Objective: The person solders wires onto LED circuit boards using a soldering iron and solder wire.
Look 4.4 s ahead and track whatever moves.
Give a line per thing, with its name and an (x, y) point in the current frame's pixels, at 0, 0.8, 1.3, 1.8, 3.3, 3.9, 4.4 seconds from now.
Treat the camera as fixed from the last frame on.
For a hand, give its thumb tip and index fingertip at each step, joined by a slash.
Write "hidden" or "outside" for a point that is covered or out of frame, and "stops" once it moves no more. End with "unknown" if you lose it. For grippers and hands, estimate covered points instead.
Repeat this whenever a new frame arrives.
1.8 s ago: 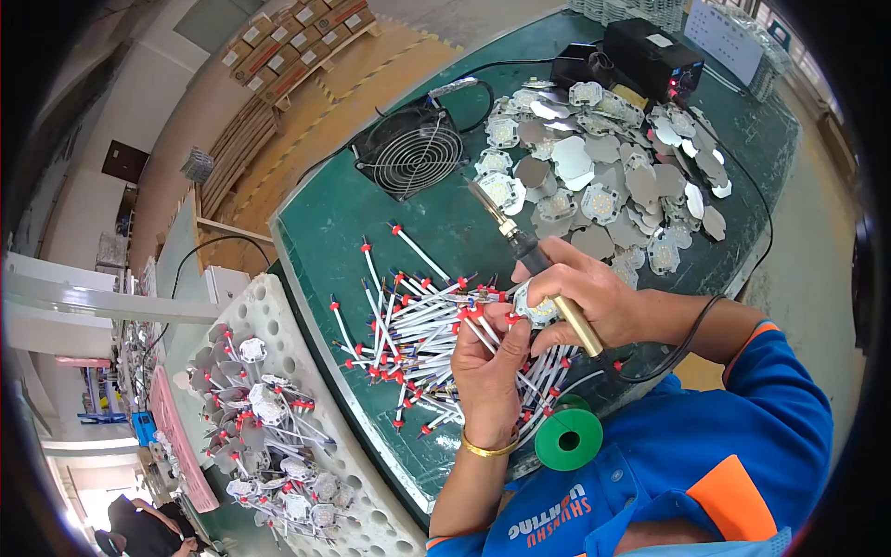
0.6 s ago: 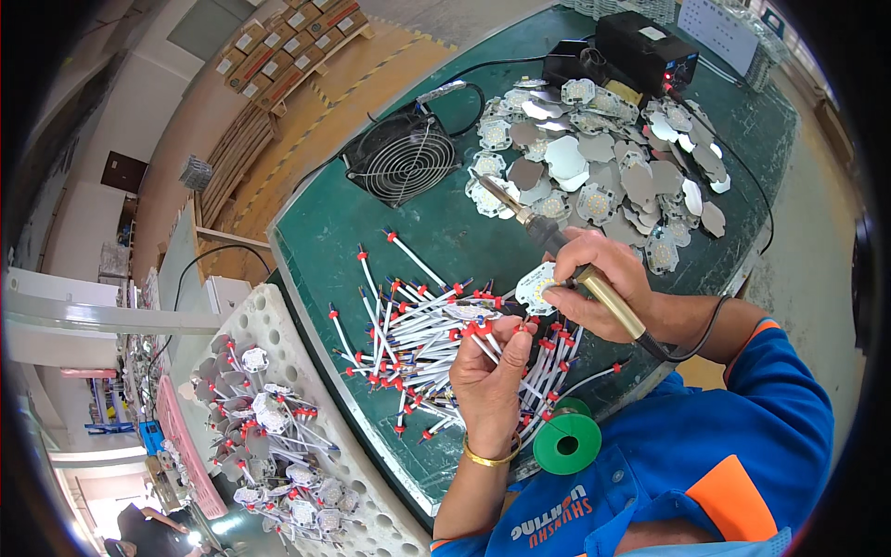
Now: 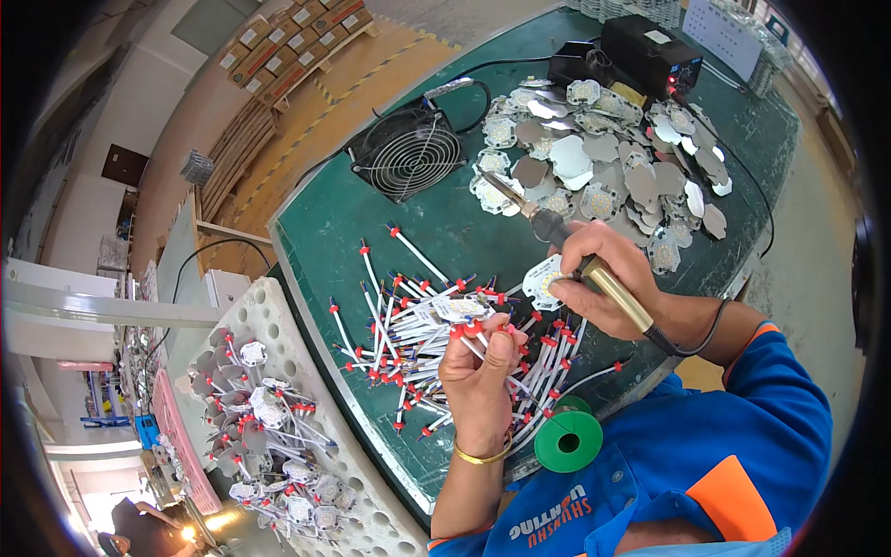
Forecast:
soldering iron with gold handle: (560, 237) (565, 282) (552, 253) (529, 288) (603, 268) (649, 390) (640, 403)
bunch of white wires with red ends: (473, 338) (489, 334) (483, 337) (484, 356) (447, 360) (470, 403) (471, 407)
white LED circuit board: (544, 284) (548, 312) (539, 296) (529, 324) (497, 313) (523, 350) (530, 354)
left hand: (502, 335)/(500, 320) (522, 337)/(517, 318) (520, 332)/(508, 307) (529, 355)/(510, 326) (487, 345)/(481, 336) (512, 384)/(500, 368) (519, 389)/(498, 372)
right hand: (558, 286)/(570, 267) (575, 333)/(573, 321) (556, 302)/(563, 286) (542, 338)/(540, 318) (594, 343)/(604, 308) (663, 429)/(647, 411) (651, 414)/(640, 427)

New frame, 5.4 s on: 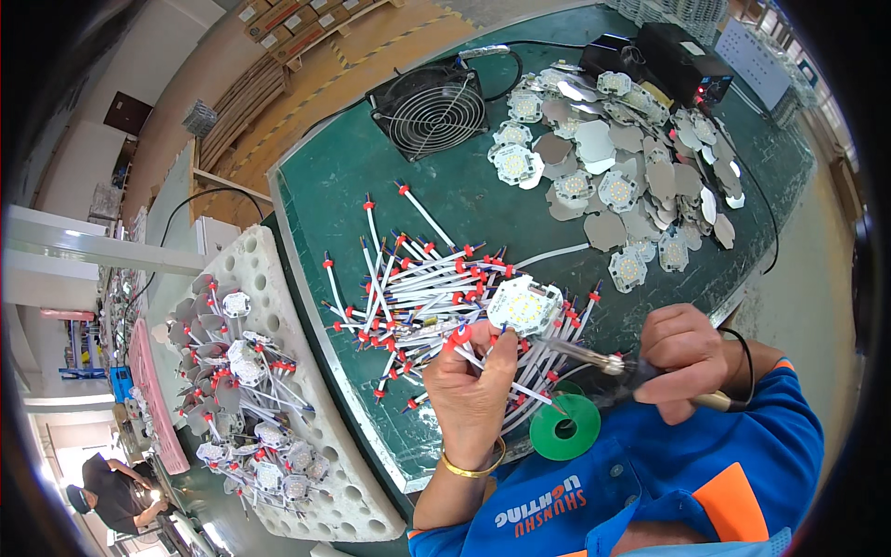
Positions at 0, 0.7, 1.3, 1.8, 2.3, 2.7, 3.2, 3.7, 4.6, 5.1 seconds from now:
soldering iron with gold handle: (645, 375) (633, 373) (614, 366) (615, 293) (561, 269) (571, 271) (572, 278) (572, 287) (668, 376) (645, 384)
bunch of white wires with red ends: (465, 350) (470, 351) (461, 350) (469, 348) (468, 345) (474, 341) (477, 344) (481, 351) (485, 392) (480, 398)
white LED circuit board: (525, 305) (530, 306) (519, 301) (534, 311) (540, 303) (544, 303) (545, 311) (546, 316) (556, 360) (561, 358)
left hand: (507, 338)/(502, 326) (514, 338)/(505, 322) (504, 331)/(494, 319) (512, 338)/(508, 324) (507, 334)/(506, 311) (513, 335)/(511, 309) (518, 337)/(511, 312) (519, 335)/(517, 320) (532, 376)/(528, 354) (530, 377)/(527, 359)
right hand: (650, 377)/(635, 388) (648, 402)/(632, 387) (625, 376)/(614, 379) (618, 365)/(612, 327) (559, 304)/(562, 295) (564, 308)/(575, 299) (559, 312)/(576, 307) (557, 320)/(578, 312) (681, 393)/(674, 401) (662, 390)/(648, 407)

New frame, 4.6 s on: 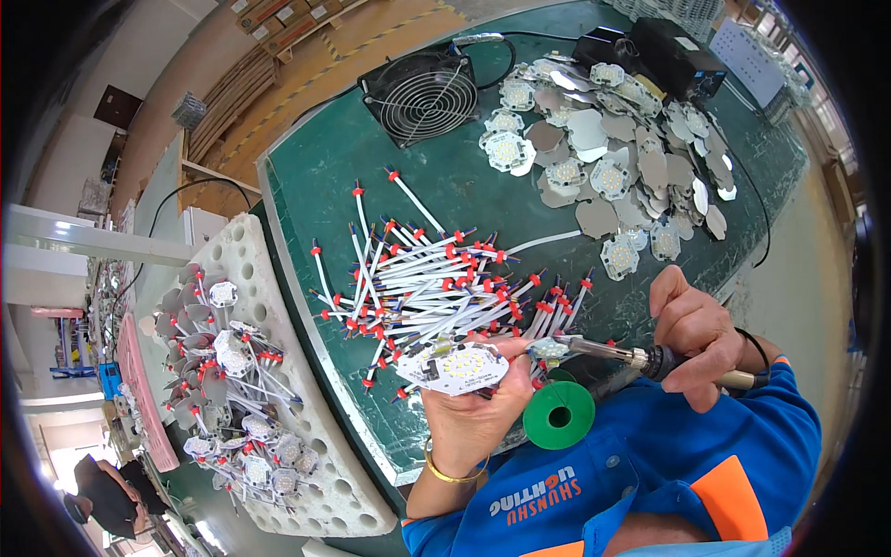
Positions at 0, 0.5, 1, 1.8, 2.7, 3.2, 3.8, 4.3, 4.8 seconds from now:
soldering iron with gold handle: (664, 363) (641, 372) (637, 350) (567, 300) (559, 290) (604, 203) (611, 181) (618, 176) (605, 197)
bunch of white wires with red ends: (476, 382) (472, 387) (467, 365) (460, 355) (482, 330) (441, 319) (563, 341) (600, 339) (465, 289)
white LED circuit board: (548, 348) (554, 346) (536, 340) (549, 331) (544, 334) (441, 281) (583, 311) (616, 317) hidden
white LED circuit board: (597, 219) (597, 219) (597, 219) (597, 219) (597, 219) (597, 219) hidden hidden (566, 223)
single white wire with red ends: (577, 355) (577, 355) (577, 355) (577, 355) (577, 355) (577, 355) (577, 355) (543, 354) (494, 352)
left hand: (525, 365)/(521, 342) (522, 366)/(520, 347) (510, 350)/(508, 332) (517, 347)/(511, 326) (492, 326)/(515, 326) (473, 324)/(478, 310) (580, 358)/(569, 338) (583, 360)/(585, 334) (491, 292)/(495, 266)
right hand: (677, 381)/(670, 388) (658, 378)/(644, 396) (649, 352)/(641, 371) (565, 326)/(570, 312) (568, 323)/(570, 310) (601, 241)/(603, 218) (611, 213)/(606, 192) (617, 205)/(615, 182) (587, 241)/(600, 201)

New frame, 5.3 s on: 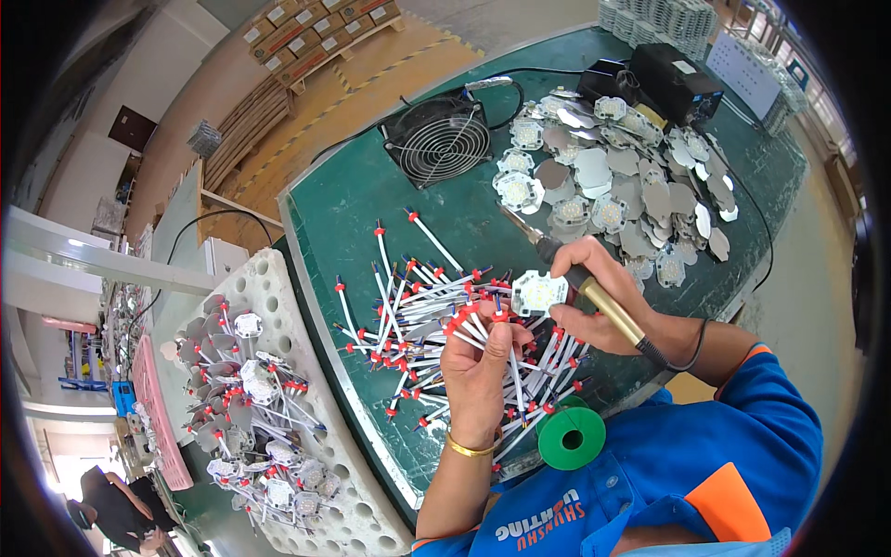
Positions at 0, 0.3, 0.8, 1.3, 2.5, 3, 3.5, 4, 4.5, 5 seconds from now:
soldering iron with gold handle: (564, 265) (576, 268) (601, 247) (600, 248) (595, 256) (552, 274) (546, 274) (636, 314) (649, 410) (646, 408)
bunch of white wires with red ends: (468, 329) (491, 327) (488, 329) (496, 333) (492, 339) (483, 345) (481, 348) (482, 372) (492, 394) (490, 394)
white LED circuit board: (539, 292) (547, 301) (569, 285) (563, 287) (559, 290) (526, 316) (524, 318) (530, 339) (540, 359) (540, 360)
single white wire with red ends: (517, 376) (530, 379) (539, 378) hidden hidden hidden hidden hidden hidden hidden
left hand: (503, 324)/(500, 306) (531, 330)/(523, 312) (530, 328)/(522, 309) (526, 329)/(530, 312) (528, 338)/(525, 319) (523, 338)/(510, 327) (524, 340)/(515, 338) (524, 366)/(516, 366) (533, 382)/(522, 390) (528, 388)/(515, 380)
right hand: (559, 307)/(560, 269) (567, 305)/(567, 275) (578, 289)/(594, 259) (580, 289)/(595, 261) (579, 286)/(593, 263) (553, 311)/(552, 290) (550, 312)/(549, 292) (626, 389)/(623, 337) (660, 431)/(655, 432) (653, 415)/(646, 426)

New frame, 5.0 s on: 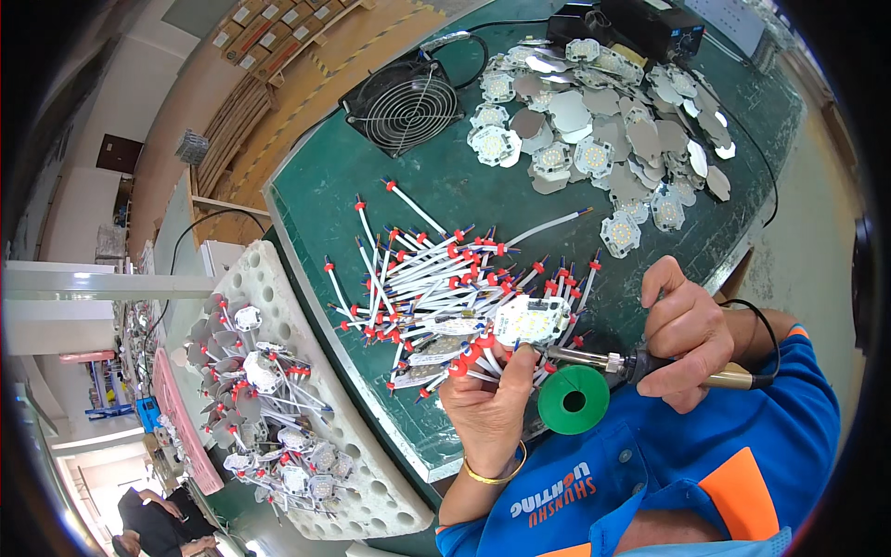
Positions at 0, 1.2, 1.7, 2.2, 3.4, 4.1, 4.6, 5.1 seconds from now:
soldering iron with gold handle: (647, 368) (544, 238) (555, 237) (568, 245) (643, 301) (651, 360) (643, 355) (601, 291)
bunch of white wires with red ends: (480, 361) (492, 321) (481, 311) (482, 325) (483, 345) (490, 362) (488, 351) (489, 343)
white LED circuit board: (532, 320) (538, 290) (534, 274) (543, 278) (548, 328) (563, 340) (557, 330) (560, 330)
left hand: (520, 351)/(506, 344) (533, 315)/(529, 308) (511, 309)/(511, 290) (517, 311)/(516, 300) (520, 336)/(516, 334) (535, 353)/(523, 355) (529, 341)/(521, 343) (530, 333)/(527, 325)
right hand: (656, 375)/(648, 388) (549, 285)/(548, 259) (557, 277)/(555, 266) (560, 276)/(569, 270) (651, 376)/(636, 328) (667, 372)/(662, 385) (660, 354)/(646, 372) (610, 328)/(604, 321)

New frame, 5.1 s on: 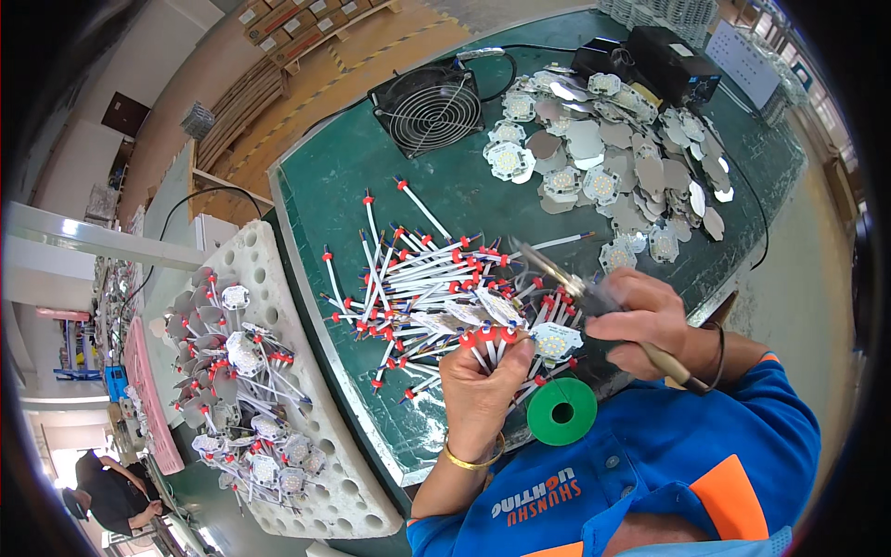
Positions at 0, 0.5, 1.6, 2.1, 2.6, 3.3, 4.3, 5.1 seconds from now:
soldering iron with gold handle: (600, 306) (579, 323) (625, 236) (631, 238) (630, 211) (642, 223) (599, 231) (638, 195)
bunch of white wires with red ends: (486, 347) (488, 329) (472, 323) (408, 331) (214, 496) (217, 455) hidden hidden
white LED circuit board: (555, 341) (560, 346) (470, 293) (434, 300) (218, 473) hidden hidden hidden
white LED circuit board: (618, 258) (618, 258) (618, 258) (620, 264) (621, 244) (624, 248) (592, 274) (620, 218)
left hand: (527, 341)/(525, 333) (517, 333)/(524, 325) (450, 337)/(475, 316) (433, 333)/(439, 317) (228, 488)/(236, 491) (251, 476)/(220, 464) (545, 302)/(542, 273) (554, 250)/(554, 239)
right hand: (605, 342)/(602, 334) (583, 351)/(582, 347) (623, 277)/(624, 249) (630, 274)/(623, 248) (632, 243)/(624, 223) (634, 244)/(629, 231) (591, 273)/(604, 259) (620, 229)/(642, 213)

